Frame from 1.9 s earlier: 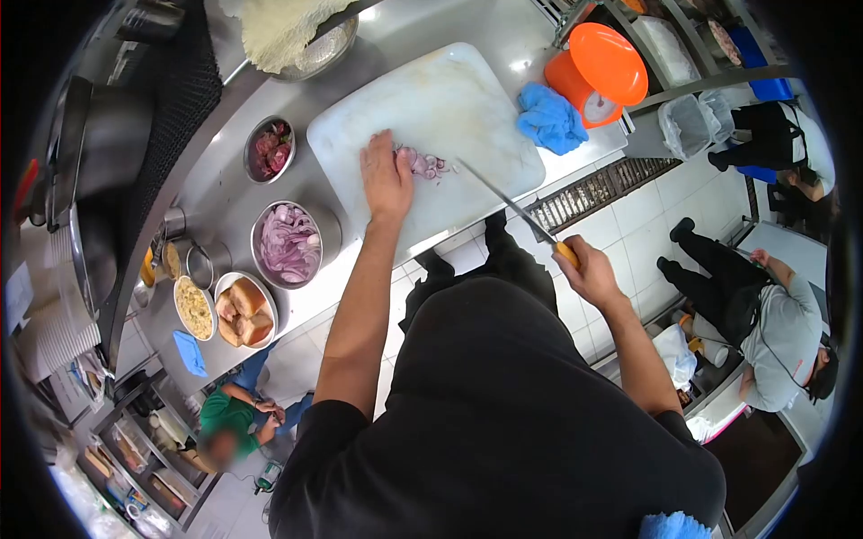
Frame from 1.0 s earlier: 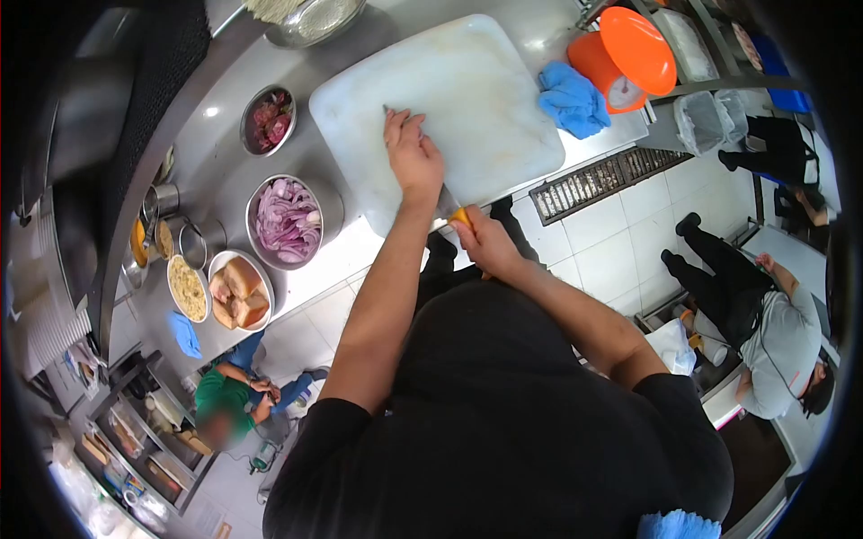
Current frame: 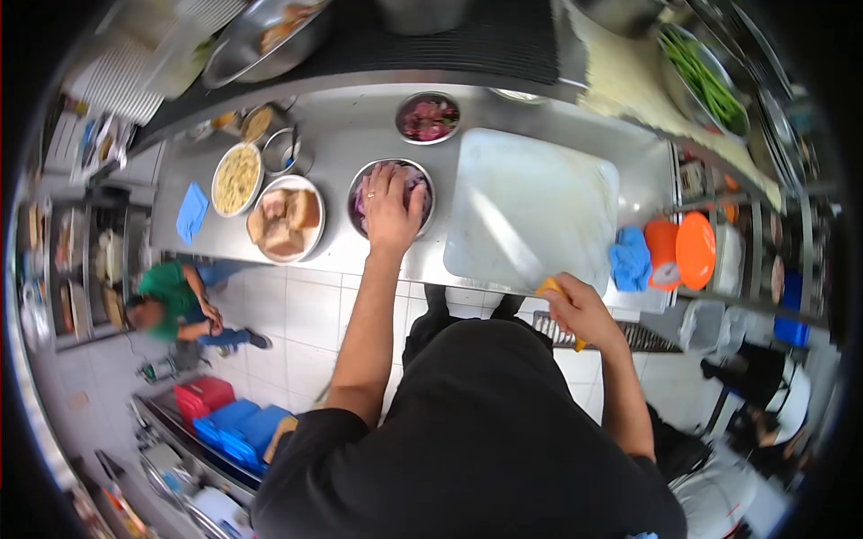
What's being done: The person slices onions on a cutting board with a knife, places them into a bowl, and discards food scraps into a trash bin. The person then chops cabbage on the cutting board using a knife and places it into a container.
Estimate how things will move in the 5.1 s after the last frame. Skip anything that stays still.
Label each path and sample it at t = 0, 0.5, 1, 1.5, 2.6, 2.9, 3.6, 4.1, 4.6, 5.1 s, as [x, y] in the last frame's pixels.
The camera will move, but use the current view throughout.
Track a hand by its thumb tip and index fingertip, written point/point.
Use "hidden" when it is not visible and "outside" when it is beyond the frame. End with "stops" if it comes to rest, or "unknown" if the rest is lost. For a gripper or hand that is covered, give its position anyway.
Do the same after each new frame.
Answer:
chef's knife with yellow-orange handle: [520, 257] [552, 211] [558, 226] stops
small steel scrap bowl: [427, 119] [427, 119] [427, 119] [444, 122] [654, 373] [656, 360] [714, 354] [735, 346] [721, 345] [709, 337]
left hand: [420, 188]/[403, 170] [423, 196]/[389, 165] [423, 205]/[394, 169] [415, 199]/[390, 165] [551, 321]/[539, 265] [560, 308]/[545, 256] [543, 304]/[527, 245] [599, 304]/[581, 287] [613, 321]/[599, 309] [597, 349]/[597, 337]
right hand: [546, 292]/[550, 299] [569, 253]/[581, 235] [457, 141]/[468, 149] [463, 139]/[464, 138] [649, 391]/[647, 385] [650, 377]/[648, 374] [713, 360]/[711, 362] [734, 354]/[735, 358] [722, 352]/[723, 355] [714, 347]/[714, 349]

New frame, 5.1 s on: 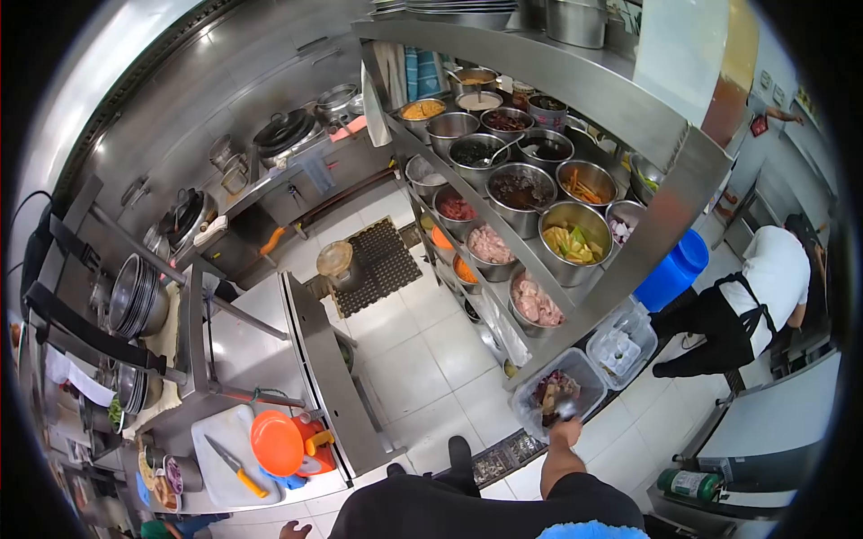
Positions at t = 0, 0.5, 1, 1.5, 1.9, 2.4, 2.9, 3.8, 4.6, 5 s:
small steel scrap bowl: [562, 407] [524, 417] [437, 406] [316, 460] [230, 511] [190, 453] [255, 400] [258, 393] stops
left hand: [308, 531]/[310, 522] outside/[334, 533] [296, 537]/[292, 537] [264, 499]/[262, 491] [231, 513]/[235, 509] [195, 461]/[199, 457] [248, 400]/[249, 403] [158, 412]/[152, 408] [174, 368]/[157, 381] [176, 365]/[156, 381]
right hand: [563, 421]/[570, 419] [535, 429]/[539, 427] [452, 413]/[453, 420] [333, 467]/[332, 465] [243, 519]/[250, 515] [251, 525]/[266, 522] [277, 529]/[294, 530] [401, 410]/[411, 412] [524, 373]/[533, 376] [541, 332]/[554, 338]

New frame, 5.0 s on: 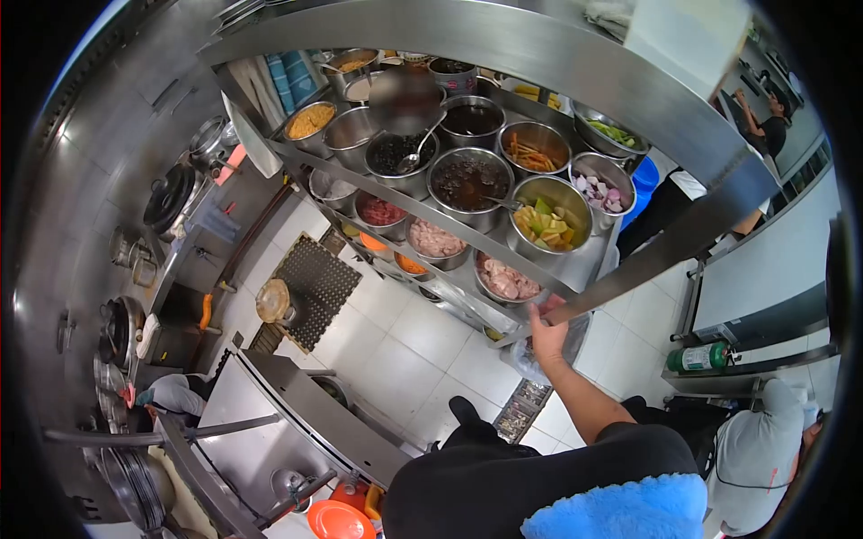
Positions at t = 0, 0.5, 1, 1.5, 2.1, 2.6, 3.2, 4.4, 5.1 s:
right hand: [529, 307]/[542, 306] [530, 310]/[547, 308] [532, 311]/[547, 308] [532, 310]/[548, 306] [532, 309]/[547, 307] [531, 309]/[547, 306] [529, 308]/[547, 304] [311, 252]/[330, 197] [332, 146]/[332, 152]

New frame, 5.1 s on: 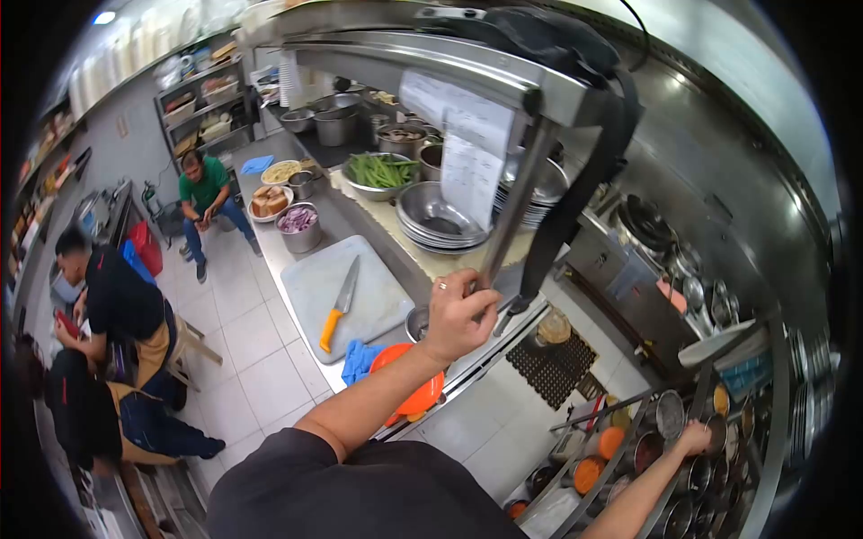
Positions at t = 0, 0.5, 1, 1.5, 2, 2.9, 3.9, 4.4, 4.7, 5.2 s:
deep steel pot of sliced red onion: [299, 225] [299, 225] [299, 225] [299, 225] [299, 225] [299, 225] [305, 207] [298, 192] stops
small steel container of red chili: [713, 433] [698, 413] [503, 422] [283, 312] [312, 217] [338, 214] stops
left hand: [490, 308]/[495, 300] [490, 308]/[492, 299] [453, 338]/[461, 310] [237, 321]/[240, 305] [216, 384]/[214, 386] [227, 237]/[228, 244] [251, 200]/[255, 203] [244, 182]/[239, 188] stops
right hand: [703, 422]/[698, 421] [678, 417]/[680, 411] [471, 442]/[475, 438] [269, 339]/[272, 334] [304, 237]/[309, 234] [323, 227]/[336, 223] [301, 213]/[302, 217] [316, 177]/[320, 182] [358, 151]/[367, 160] [379, 162]/[379, 164]

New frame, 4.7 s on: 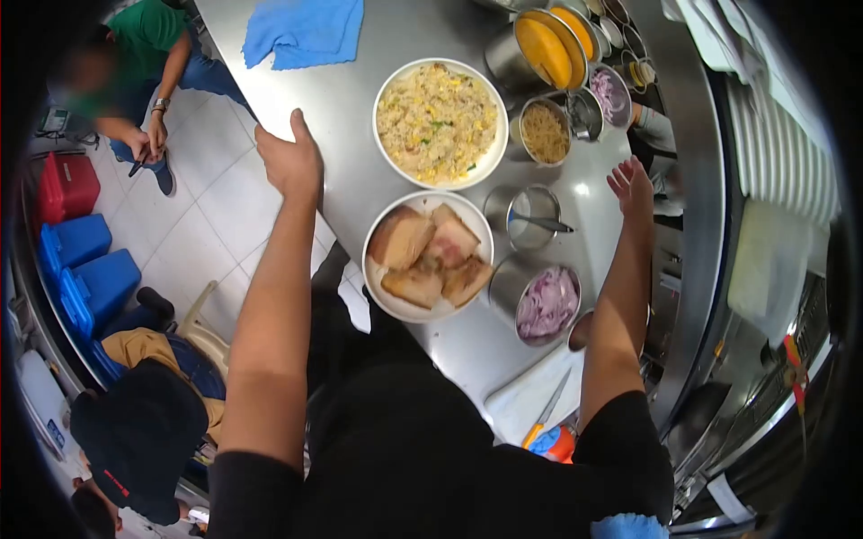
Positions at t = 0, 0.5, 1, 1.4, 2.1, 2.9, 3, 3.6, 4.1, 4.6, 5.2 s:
deep steel pot of sliced red onion: [542, 300] [542, 300] [542, 300] [542, 300] [542, 300] [602, 271] [613, 241] [626, 109] hidden hidden [626, 111]
shallow steel bowl of sliced red onion: [608, 96] [608, 101] [645, 238] [614, 341] [564, 331] [636, 294] [647, 260] [652, 116] hidden hidden [644, 107]
right hand: [634, 154]/[625, 159] [615, 124]/[608, 120] [657, 256]/[655, 248] [597, 355]/[592, 348] [548, 339]/[546, 327] [616, 307]/[616, 302] [632, 277]/[631, 273] [650, 137]/[652, 137] [638, 159]/[631, 154] outside/[657, 522] unknown

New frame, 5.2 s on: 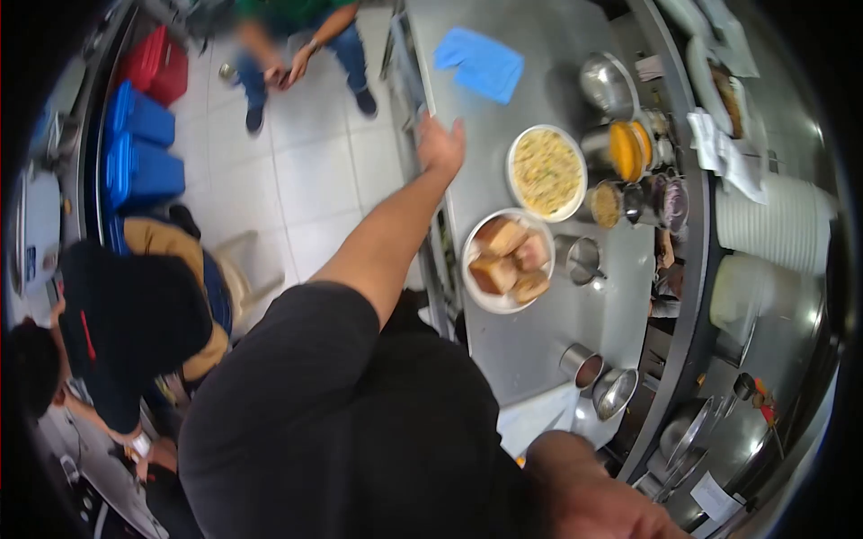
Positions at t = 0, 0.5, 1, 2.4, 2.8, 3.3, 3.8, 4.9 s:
left hand: [460, 122]/[426, 110] [327, 309]/[311, 307] [300, 363]/[286, 362] [272, 374]/[269, 370] [279, 373]/[277, 369] [286, 380]/[284, 378] [301, 380]/[299, 376] [324, 413]/[317, 405]
right hand: outside outside [386, 403]/[399, 392] [468, 387]/[486, 387] [463, 390]/[475, 394] [464, 386]/[477, 390] [466, 386]/[478, 392] [463, 403]/[458, 398]

